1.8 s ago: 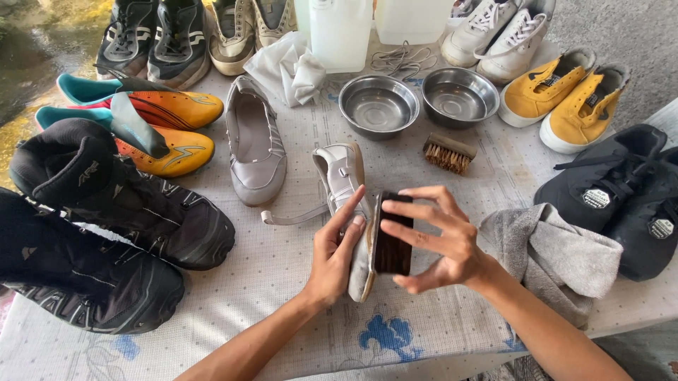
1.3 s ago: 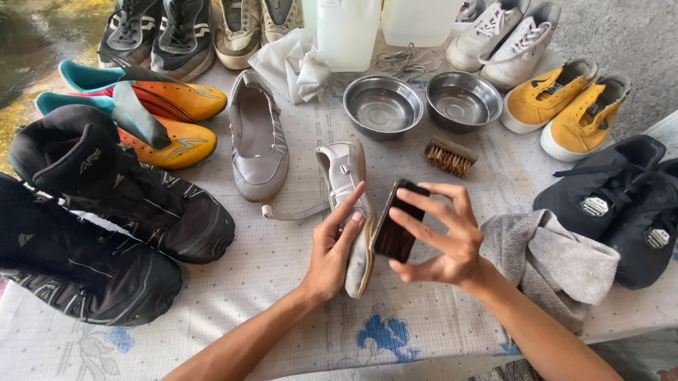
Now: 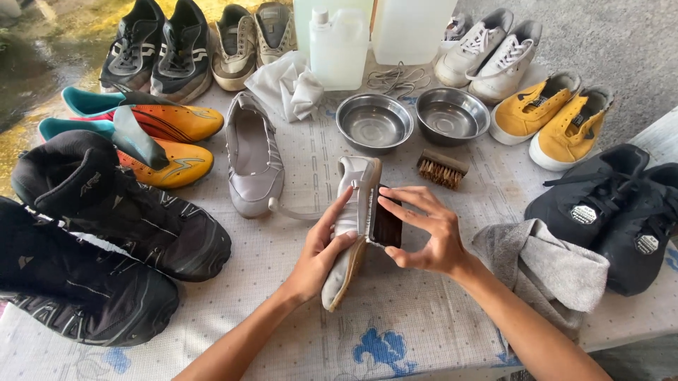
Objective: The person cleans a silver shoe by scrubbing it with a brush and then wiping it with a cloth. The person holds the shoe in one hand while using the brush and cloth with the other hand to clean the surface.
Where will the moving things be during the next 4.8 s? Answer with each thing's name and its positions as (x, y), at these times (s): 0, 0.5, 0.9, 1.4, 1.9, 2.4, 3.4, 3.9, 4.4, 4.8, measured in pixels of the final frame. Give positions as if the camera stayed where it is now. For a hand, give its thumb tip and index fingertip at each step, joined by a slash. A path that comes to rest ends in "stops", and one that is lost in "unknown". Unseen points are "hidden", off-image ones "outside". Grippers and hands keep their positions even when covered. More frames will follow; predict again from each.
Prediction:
dark wooden brush with white bristles: (386, 218) (384, 205) (384, 208) (385, 202) (386, 202) (384, 212) (385, 216) (386, 208) (386, 217) (388, 214)
right hand: (385, 251)/(380, 202) (378, 237)/(378, 193) (383, 239)/(381, 200) (380, 224)/(383, 191) (379, 224)/(382, 189) (381, 243)/(380, 203) (384, 244)/(380, 206) (384, 234)/(381, 197) stops

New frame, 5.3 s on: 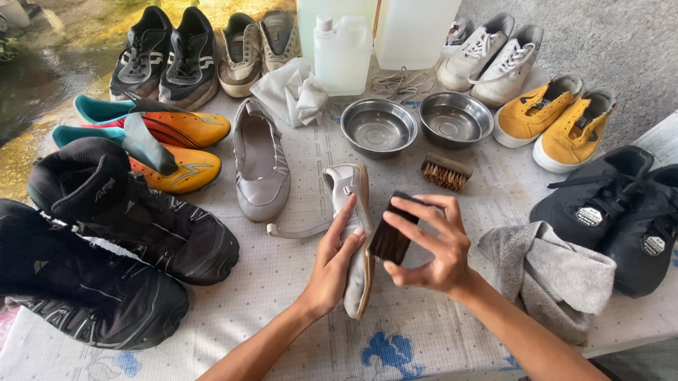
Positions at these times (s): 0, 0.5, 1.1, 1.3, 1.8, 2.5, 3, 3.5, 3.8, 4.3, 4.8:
dark wooden brush with white bristles: (394, 229) (387, 253) (389, 258) (388, 251) (392, 228) (389, 257) (390, 233) (394, 232) (390, 243) (391, 232) (395, 227)
right hand: (385, 261)/(389, 218) (385, 294)/(378, 244) (385, 306)/(375, 249) (386, 301)/(375, 237) (384, 266)/(388, 212) (389, 309)/(374, 244) (385, 266)/(381, 216) (383, 271)/(389, 215) (388, 281)/(382, 226) (395, 257)/(382, 216) (405, 244)/(386, 207)

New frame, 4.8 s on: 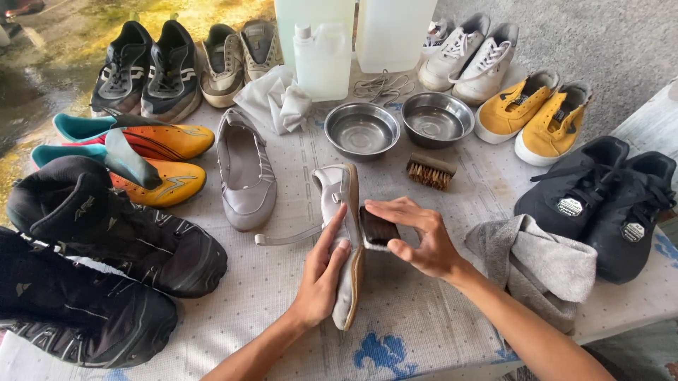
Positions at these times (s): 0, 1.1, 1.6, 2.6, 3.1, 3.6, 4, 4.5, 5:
dark wooden brush with white bristles: (378, 229) (380, 223) (379, 213) (380, 204) (383, 212) (384, 206) (387, 200) (383, 219) (378, 237)
right hand: (388, 244)/(369, 209) (381, 247)/(372, 210) (373, 237)/(374, 201) (373, 229)/(377, 193) (383, 238)/(376, 203) (378, 234)/(378, 196) (378, 227)/(382, 190) (384, 248)/(375, 211) (380, 276)/(371, 227)

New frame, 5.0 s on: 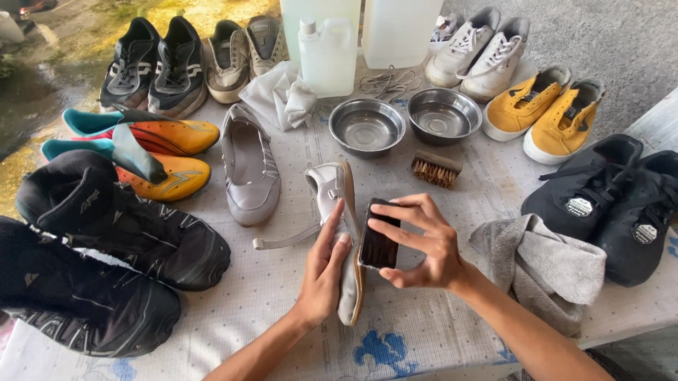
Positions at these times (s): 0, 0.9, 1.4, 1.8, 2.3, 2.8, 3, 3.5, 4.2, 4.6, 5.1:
dark wooden brush with white bristles: (379, 235) (377, 252) (372, 280) (380, 259) (379, 247) (378, 246) (376, 259) (378, 248) (375, 241) (379, 222) (378, 221)
left hand: (344, 238)/(341, 201) (336, 228)/(333, 193) stops
right hand: (380, 275)/(372, 226) (376, 297)/(367, 247) (370, 333)/(363, 273) (375, 308)/(376, 250) (374, 288)/(371, 234) (370, 288)/(367, 234) (374, 302)/(363, 248) (373, 289)/(362, 239) (376, 280)/(361, 227) (376, 256)/(370, 208) (378, 251)/(372, 205)

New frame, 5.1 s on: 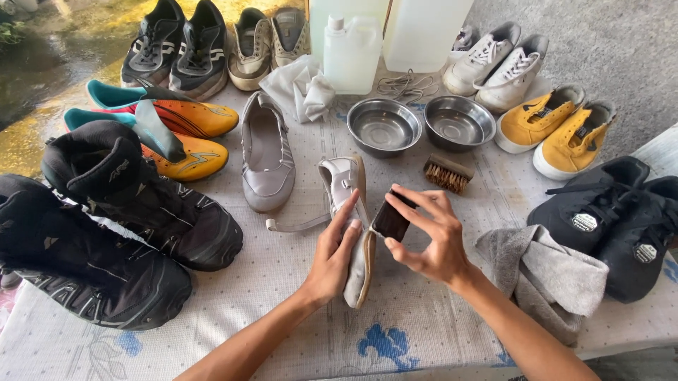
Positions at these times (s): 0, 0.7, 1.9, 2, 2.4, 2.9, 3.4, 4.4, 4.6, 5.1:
silver flat shoe with loose strap: (353, 226) (355, 228) (360, 230) (361, 230) (358, 229) (352, 227) (352, 226) (356, 225) (360, 226) (366, 216)
dark wooden brush with white bristles: (392, 216) (393, 212) (402, 207) (397, 217) (396, 214) (392, 225) (382, 254) (382, 293) (380, 304) (406, 290)
left hand: (355, 222)/(358, 186) (358, 226)/(360, 191) (365, 231)/(369, 196) (364, 232)/(369, 196) (361, 227)/(364, 191) (355, 220)/(358, 187) (353, 220)/(357, 188) (358, 219)/(362, 190) (367, 217)/(371, 191) (378, 197)/(380, 177)
right hand: (390, 245)/(388, 200) (391, 236)/(385, 199) (391, 232)/(395, 194) (395, 241)/(390, 203) (392, 240)/(389, 200) (386, 259)/(387, 207) (376, 301)/(372, 243) (372, 324)/(367, 298) (378, 316)/(365, 314) (384, 326)/(395, 296)

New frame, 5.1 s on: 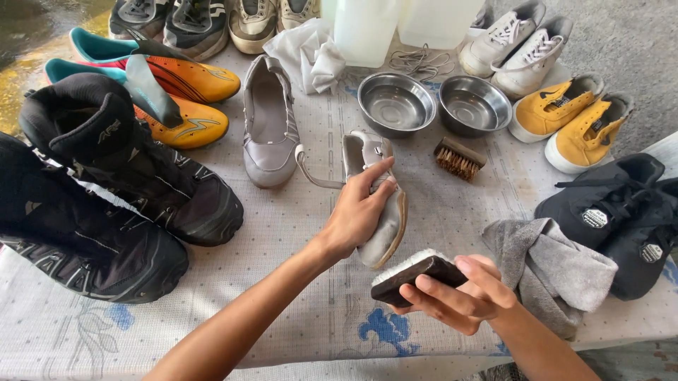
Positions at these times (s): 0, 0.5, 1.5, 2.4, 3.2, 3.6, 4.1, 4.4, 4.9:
silver flat shoe with loose strap: (377, 199) (376, 198) (371, 199) (364, 209) stops
dark wooden brush with white bristles: (417, 278) (417, 251) (439, 214) (401, 228) (397, 246) (409, 224) (410, 219) (410, 213) (402, 225)
left hand: (392, 179)/(394, 157) (391, 175)/(392, 156) (383, 176)/(389, 154) (368, 199)/(374, 167) (374, 207)/(381, 170) (378, 212)/(386, 172) (377, 214)/(387, 175) (368, 213)/(377, 175) (368, 213)/(375, 177)
right hand: (391, 313)/(407, 284) (388, 286)/(417, 255) (410, 264)/(434, 204) (389, 280)/(394, 223) (389, 293)/(388, 242) (400, 269)/(398, 213) (398, 262)/(400, 207) (396, 248)/(402, 198) (390, 270)/(391, 212)

